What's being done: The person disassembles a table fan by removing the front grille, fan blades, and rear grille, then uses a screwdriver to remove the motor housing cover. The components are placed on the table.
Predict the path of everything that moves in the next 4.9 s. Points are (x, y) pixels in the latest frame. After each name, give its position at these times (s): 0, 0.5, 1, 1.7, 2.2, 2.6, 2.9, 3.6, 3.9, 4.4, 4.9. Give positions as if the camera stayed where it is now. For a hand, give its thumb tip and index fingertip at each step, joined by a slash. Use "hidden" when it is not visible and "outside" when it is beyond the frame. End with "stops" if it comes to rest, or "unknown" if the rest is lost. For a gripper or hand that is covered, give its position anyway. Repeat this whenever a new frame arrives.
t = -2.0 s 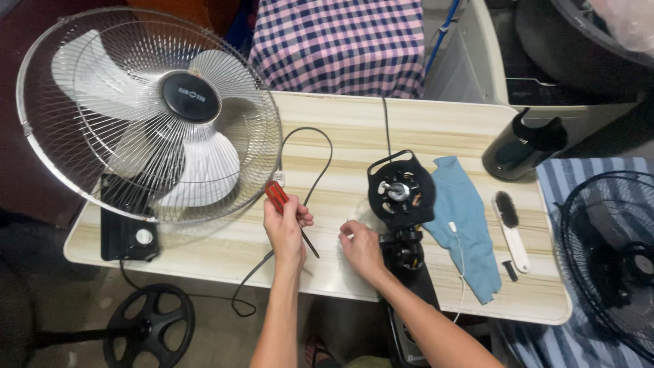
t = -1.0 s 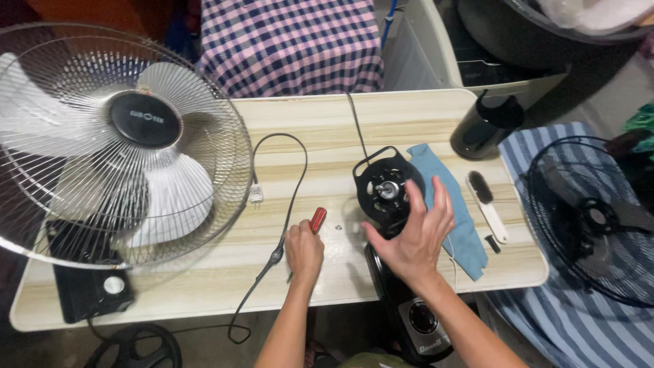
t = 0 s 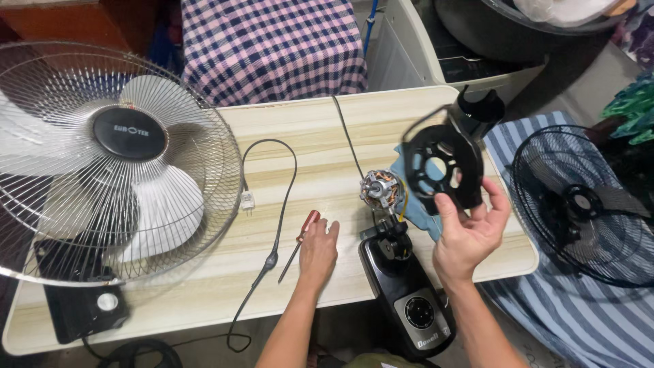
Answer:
black round motor front cover with handle: (442, 166) (446, 204) (532, 200) (573, 208) (572, 223) stops
black cup-shaped vented motor housing: (477, 112) (477, 112) (477, 112) (477, 112) (477, 112) (476, 126) (469, 119) (648, 155) outside outside outside
left hand: (327, 239)/(334, 225) (327, 236)/(330, 228) (417, 187)/(420, 175) (476, 190)/(472, 185) (493, 125)/(492, 122) (492, 114)/(492, 109) (495, 133)/(495, 126) outside outside outside outside
right hand: (441, 198)/(483, 181) (457, 231)/(456, 226) (554, 217)/(555, 206) (584, 227)/(583, 216) (564, 182)/(568, 173) (535, 158)/(536, 151) (536, 171)/(538, 165) outside outside outside outside

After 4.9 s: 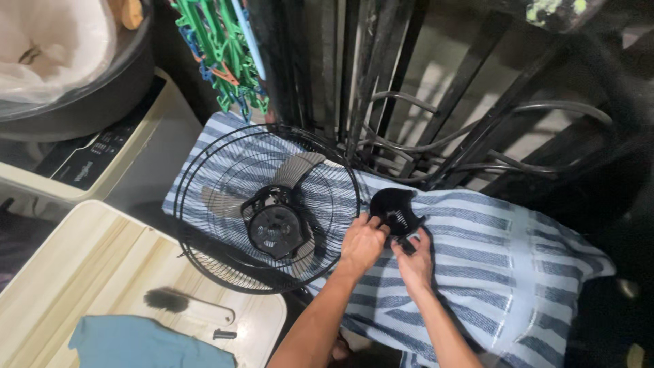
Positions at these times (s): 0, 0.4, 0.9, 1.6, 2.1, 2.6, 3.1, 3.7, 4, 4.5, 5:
small black plastic knob: (225, 334) (225, 334) (225, 334) (226, 342) (199, 324) hidden hidden hidden hidden hidden hidden
left hand: (382, 237)/(384, 232) (370, 244)/(382, 223) (354, 256)/(358, 225) outside outside outside/(198, 357) (321, 246)/(322, 236) (366, 226)/(368, 219) (328, 237)/(329, 230) outside outside
right hand: (393, 242)/(422, 227) (399, 250)/(432, 227) (399, 248)/(429, 225) outside/(198, 365) outside/(169, 357) (248, 308)/(251, 290) (360, 248)/(361, 234) (399, 253)/(404, 229) (382, 239)/(388, 219) (185, 366)/(178, 358) outside

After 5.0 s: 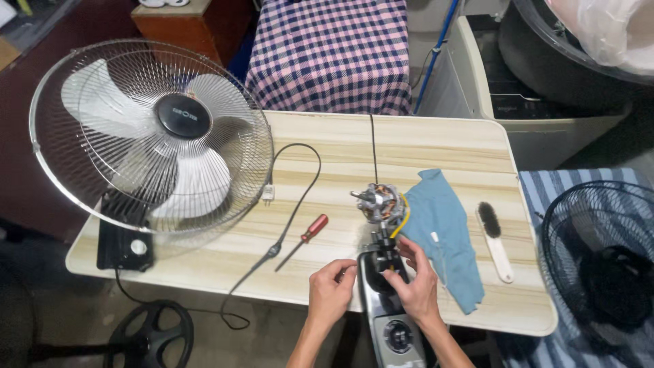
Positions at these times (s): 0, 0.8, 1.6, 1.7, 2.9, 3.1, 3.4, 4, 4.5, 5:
red-handled screwdriver: (305, 239) (305, 239) (305, 239) (305, 239) (305, 239) (305, 239) (305, 239) (316, 225) (258, 250) (228, 263)
black fan base with exposed motor: (385, 271) (459, 203) (468, 168) (466, 168) (466, 152) stops
blue cloth: (445, 230) (445, 230) (445, 230) (445, 230) (413, 239) (418, 244) (471, 273) (466, 238) stops
white brush with black bristles: (495, 241) (495, 241) (495, 241) (495, 241) (499, 233) (500, 232) (508, 251) stops
black power cord with white plug: (296, 208) (296, 208) (296, 208) (296, 208) (296, 208) (296, 208) (296, 208) (296, 208) (296, 208) (277, 223)
left hand: (354, 269)/(354, 263) (373, 213)/(372, 206) (404, 176)/(393, 170) (405, 176)/(395, 171) (390, 224)/(383, 216) (411, 237)/(408, 220) (466, 273)/(467, 260) (325, 227)/(316, 209) (250, 252)/(248, 240) (211, 266)/(211, 254)
right hand: (386, 271)/(403, 239) (426, 190)/(438, 166) (459, 167)/(450, 148) (458, 163)/(450, 146) (459, 197)/(462, 180) (477, 236)/(491, 215) (502, 257)/(511, 234) (414, 209)/(418, 197) (306, 221)/(306, 209) (276, 221)/(272, 195)

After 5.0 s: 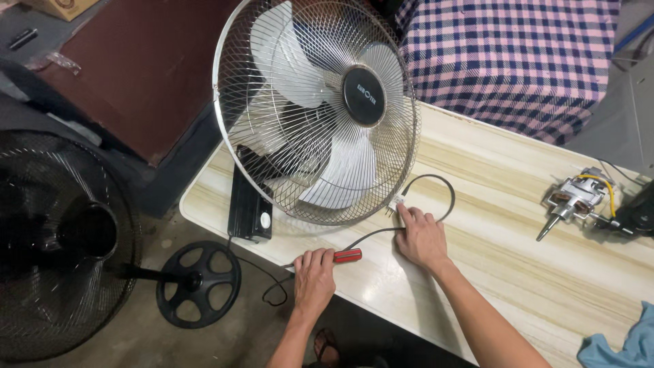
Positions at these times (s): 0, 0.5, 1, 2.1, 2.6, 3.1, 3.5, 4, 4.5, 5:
red-handled screwdriver: (332, 258) (325, 255) (349, 250) (623, 361) hidden hidden hidden (621, 334) stops
fan with chrome grille and grey blades: (317, 118) (317, 118) (317, 118) (317, 118) (317, 118) (317, 105) (329, 110) (374, 127) (381, 134) (373, 138)
black power cord with white plug: (386, 230) (374, 269) (278, 314) hidden hidden hidden hidden hidden hidden hidden
left hand: (329, 264)/(332, 251) (329, 266)/(323, 251) (346, 258)/(353, 244) (469, 269)/(474, 252) (278, 204)/(261, 198) (255, 130)/(237, 114) (249, 134)/(247, 120) (288, 182)/(292, 169) (290, 187)/(297, 176) (270, 174)/(294, 162)
right hand: (400, 236)/(402, 206) (338, 306)/(325, 293) (395, 279)/(392, 272) (569, 318)/(588, 316) (402, 210)/(395, 214) (392, 181)/(364, 187) (410, 184)/(389, 187) (479, 174)/(473, 164) (371, 198)/(354, 195) (347, 205)/(339, 203)

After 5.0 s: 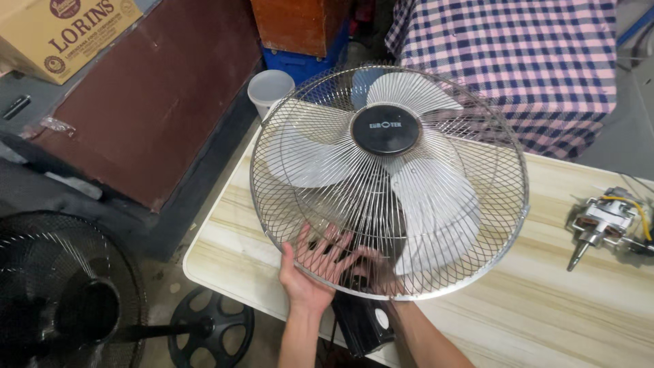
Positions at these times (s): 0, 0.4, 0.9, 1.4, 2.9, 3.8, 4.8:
fan with chrome grille and grey blades: (388, 184) (386, 182) (384, 189) (397, 200) (381, 199) (362, 188) (370, 205)
left hand: (285, 243)/(308, 221) (291, 224)/(301, 206) (303, 261)/(299, 218) (307, 319)/(304, 244) (306, 178)/(329, 186) (245, 191)/(254, 163) (253, 235)/(244, 221)
right hand: (364, 250)/(355, 249) (355, 256)/(362, 240) (369, 266)/(390, 230) (372, 286)/(393, 248) (378, 283)/(402, 254) (456, 258)/(441, 247) (496, 219)/(484, 200)

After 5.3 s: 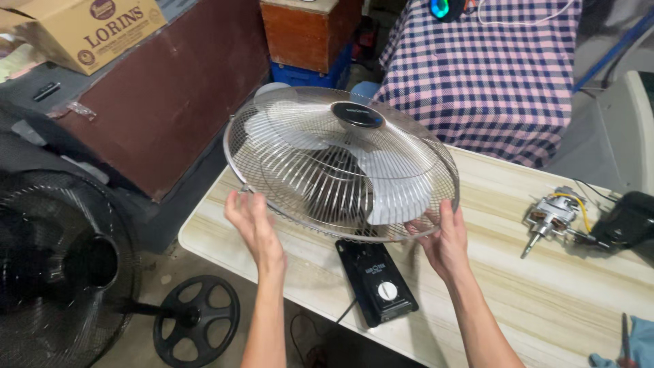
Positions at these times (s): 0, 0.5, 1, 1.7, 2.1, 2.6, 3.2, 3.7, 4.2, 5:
fan with chrome grille and grey blades: (343, 169) (354, 171) (349, 169) (349, 170) (346, 179) (344, 178) (349, 172) (351, 186) (353, 198) (350, 183)
left hand: (261, 197)/(233, 189) (298, 196)/(270, 188) (293, 197)/(269, 185) (280, 174)/(275, 156) (260, 186)/(262, 171) (258, 184)/(258, 167) (354, 237)/(290, 218) (309, 244)/(270, 208) (250, 208)/(262, 199) (270, 219)/(266, 212)
right hand: (447, 203)/(438, 192) (386, 251)/(390, 257) (433, 244)/(420, 254) (458, 229)/(437, 239) (470, 229)/(446, 245) (462, 226)/(444, 247) (451, 195)/(436, 200) (443, 246)/(435, 244) (401, 305)/(393, 304) (458, 248)/(443, 243)

